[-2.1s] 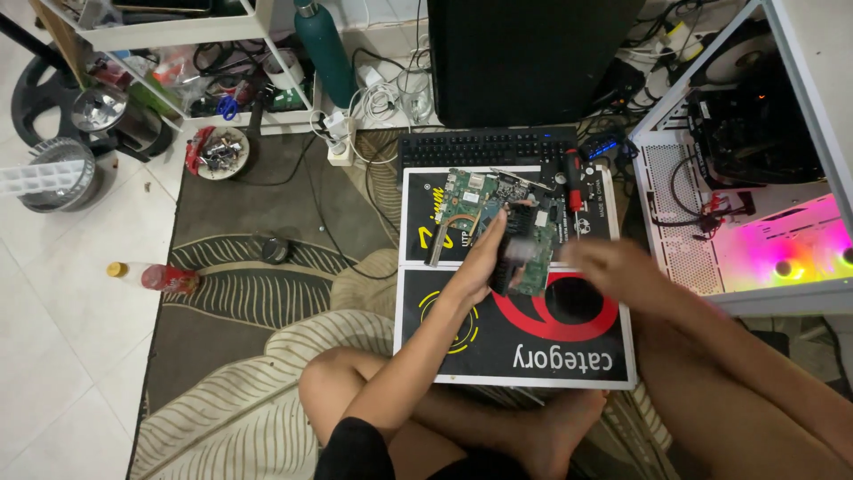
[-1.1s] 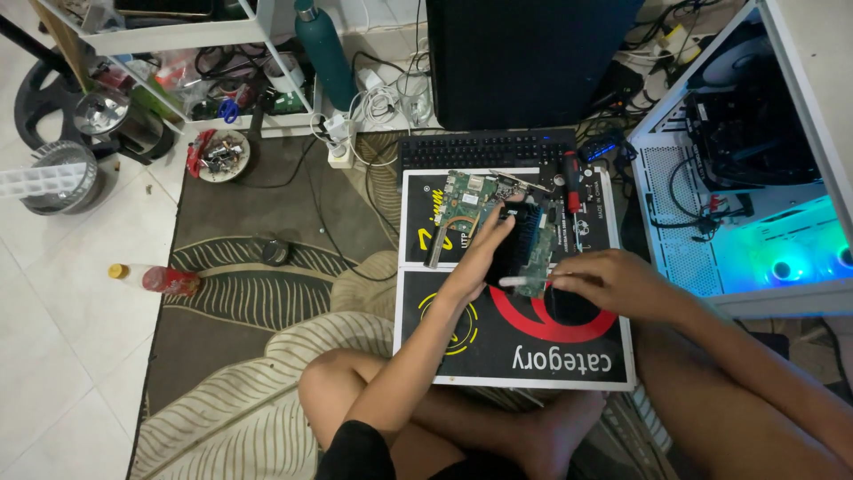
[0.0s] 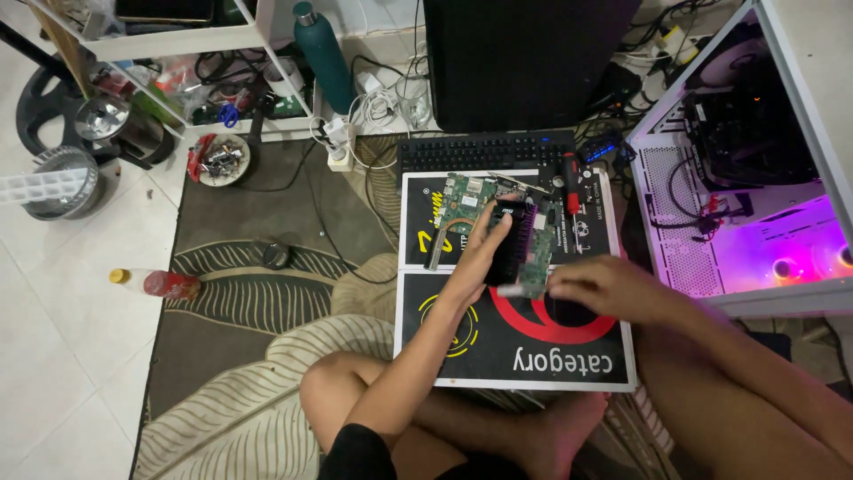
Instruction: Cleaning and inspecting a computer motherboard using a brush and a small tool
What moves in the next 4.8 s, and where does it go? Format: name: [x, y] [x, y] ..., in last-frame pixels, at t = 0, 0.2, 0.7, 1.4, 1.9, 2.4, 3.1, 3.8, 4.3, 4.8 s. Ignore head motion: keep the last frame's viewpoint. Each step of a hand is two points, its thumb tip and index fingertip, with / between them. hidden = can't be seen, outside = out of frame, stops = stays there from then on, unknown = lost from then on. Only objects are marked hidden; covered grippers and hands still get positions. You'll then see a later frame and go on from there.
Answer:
toothbrush with red and white bristles: [544, 288] [543, 287] [545, 282] [563, 233] [565, 231] [569, 227] [542, 284] [560, 233] [562, 228] [559, 243]
left hand: [504, 215]/[509, 197] [505, 210]/[504, 196] [504, 208]/[509, 194] [499, 211]/[517, 198] [493, 206]/[519, 201] [496, 208]/[522, 197] [503, 212]/[525, 198] [499, 210]/[521, 197] [500, 205]/[524, 194] [508, 207]/[530, 196]
right hand: [563, 280]/[556, 271] [556, 294]/[545, 287] [561, 286]/[548, 282] [579, 251]/[568, 243] [577, 246]/[568, 239] [586, 240]/[574, 241] [555, 287]/[542, 280] [577, 251]/[568, 238] [578, 240]/[570, 239] [580, 249]/[570, 245]

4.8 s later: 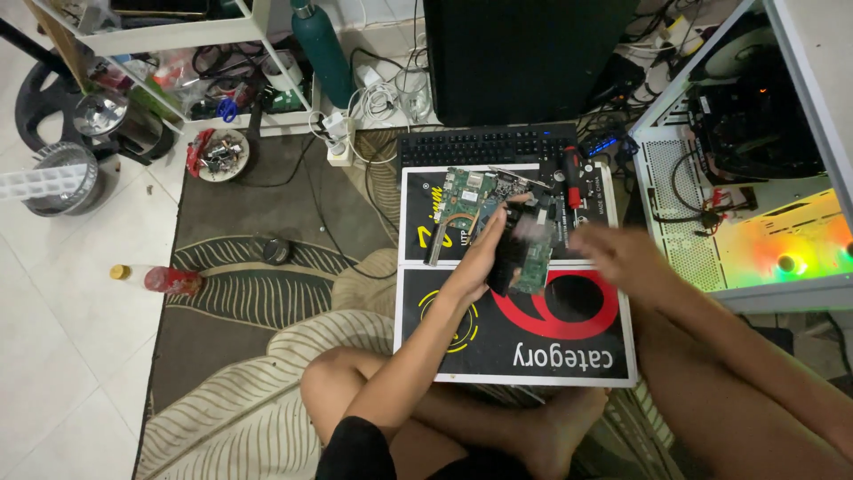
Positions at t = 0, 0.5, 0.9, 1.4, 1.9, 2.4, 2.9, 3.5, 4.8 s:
black finned MSI heatsink: [510, 248] [512, 238] [518, 239] [518, 249] [529, 258] [520, 249] [511, 243] stops
toothbrush with red and white bristles: [560, 240] [578, 210] [575, 210] [588, 208] [573, 219] [553, 252] [569, 220] [563, 226] [542, 265]
left hand: [509, 204]/[530, 192] [515, 230]/[506, 202] [496, 211]/[528, 208] [542, 254]/[535, 222] [539, 265]/[539, 220] [549, 264]/[534, 224] [527, 252]/[518, 221] [534, 245]/[525, 223] [533, 246]/[522, 219]
right hand: [581, 245]/[571, 242] [591, 227]/[589, 228] [589, 228]/[584, 232] [605, 214]/[595, 210] [592, 226]/[584, 230] [578, 258]/[568, 252] [587, 244]/[580, 232] [585, 241]/[579, 232] [566, 269]/[556, 268]

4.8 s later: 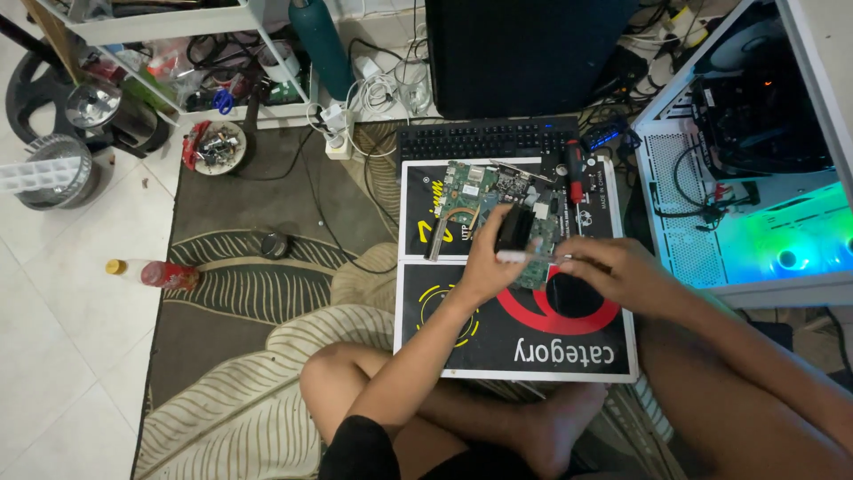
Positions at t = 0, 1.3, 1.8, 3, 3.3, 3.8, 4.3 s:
black finned MSI heatsink: [514, 232] [506, 231] [511, 241] [504, 245] [501, 241] [504, 252] [502, 252]
toothbrush with red and white bristles: [544, 259] [567, 222] [562, 230] [556, 235] [544, 257] [555, 233] [558, 229]
left hand: [535, 240]/[524, 212] [535, 236]/[519, 212] [537, 234]/[532, 216] [497, 192]/[526, 227] [491, 193]/[509, 232] [497, 200]/[526, 228] [493, 204]/[517, 240]
right hand: [568, 263]/[558, 262] [587, 237]/[581, 228] [582, 237]/[571, 236] [576, 245]/[568, 245] [568, 261]/[563, 264] [577, 246]/[568, 247] [577, 241]/[572, 232]

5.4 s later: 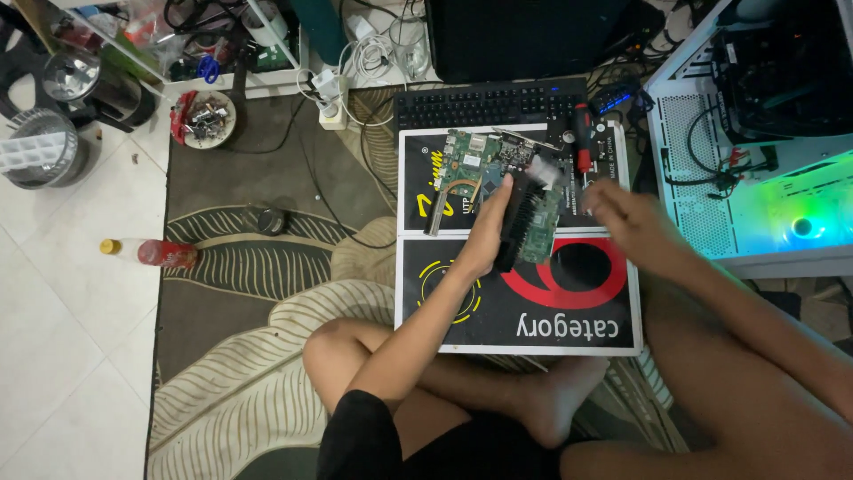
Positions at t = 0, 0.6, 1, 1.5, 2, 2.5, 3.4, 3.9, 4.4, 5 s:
black finned MSI heatsink: [516, 223] [512, 219] [508, 217] [505, 213] [513, 213] [530, 214] [517, 204] [512, 204] [509, 200] [516, 208]
toothbrush with red and white bristles: [572, 188] [553, 216] [552, 252] [561, 210] [610, 143] [584, 170] [587, 179] [545, 255] [560, 199] [562, 186]
left hand: [512, 175]/[539, 182] [498, 171]/[522, 206] [497, 164]/[525, 196] [489, 161]/[520, 190] [499, 173]/[525, 188] [553, 216]/[549, 191] [507, 153]/[521, 161] [491, 159]/[528, 186] [487, 158]/[528, 189] [510, 145]/[536, 157]
right hand: [596, 205]/[586, 209] [580, 228]/[570, 216] [570, 253]/[562, 238] [588, 213]/[579, 221] [629, 162]/[616, 168] [605, 191]/[596, 185] [606, 193]/[595, 189] [567, 261]/[552, 254] [591, 212]/[575, 187] [591, 205]/[581, 198]

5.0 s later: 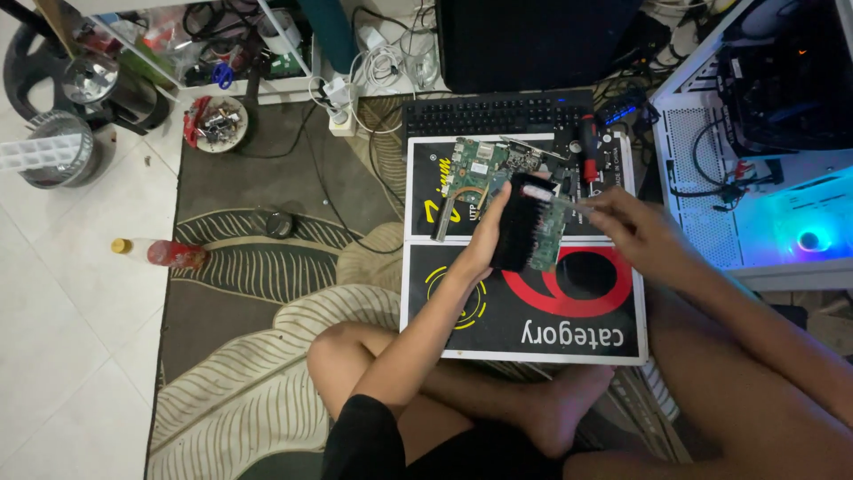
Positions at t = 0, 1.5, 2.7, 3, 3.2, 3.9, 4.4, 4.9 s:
black finned MSI heatsink: [521, 223] [518, 221] [506, 220] stops
toothbrush with red and white bristles: [566, 201] [564, 206] [546, 298] [546, 297] stops
left hand: [516, 161]/[541, 174] [499, 166]/[539, 195] [482, 182]/[530, 194] [476, 179]/[529, 196] [475, 178]/[530, 192] stops
right hand: [595, 220]/[585, 214] [593, 223]/[583, 214] [576, 294]/[569, 302] [576, 293]/[570, 298] [576, 292]/[568, 295] [576, 290]/[575, 296] stops

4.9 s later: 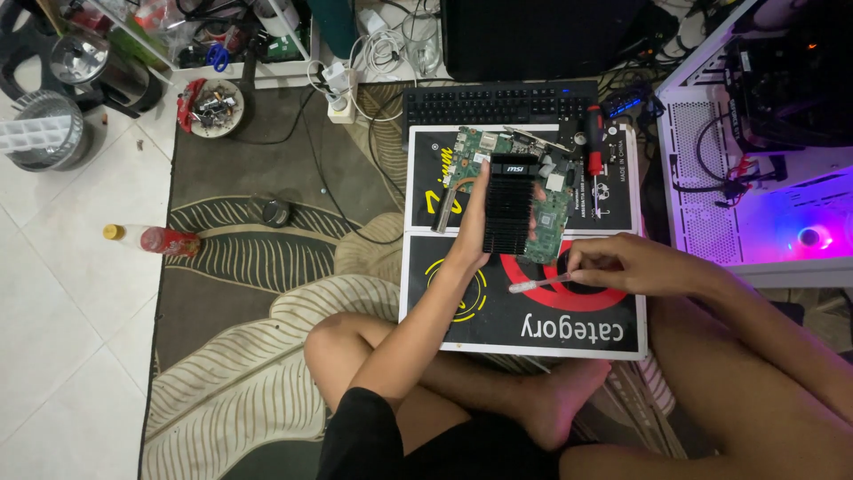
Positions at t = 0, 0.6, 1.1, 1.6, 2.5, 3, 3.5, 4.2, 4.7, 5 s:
black finned MSI heatsink: [509, 205] [508, 206] [514, 202] [518, 223] [524, 223] [523, 221] [525, 220] [538, 221] [547, 221] [550, 222]
toothbrush with red and white bristles: [550, 280] [552, 280] [556, 266] [572, 211] [558, 230] [556, 232] [567, 211] [607, 168] [609, 173] [618, 169]
left hand: [481, 164]/[537, 173] [483, 165]/[540, 174] [492, 164]/[520, 161] [513, 175]/[553, 176] [515, 162]/[545, 196] [511, 165]/[540, 197] [512, 171]/[551, 168] [559, 226]/[547, 194] [560, 256]/[572, 200] [563, 257]/[571, 203]
right hand: [580, 281]/[579, 285] [579, 280]/[580, 285] [580, 264]/[583, 272] [599, 220]/[584, 220] [583, 237]/[565, 237] [587, 239]/[570, 236] [600, 225]/[586, 221] [621, 195]/[616, 185] [628, 179]/[623, 174] [634, 177]/[630, 180]

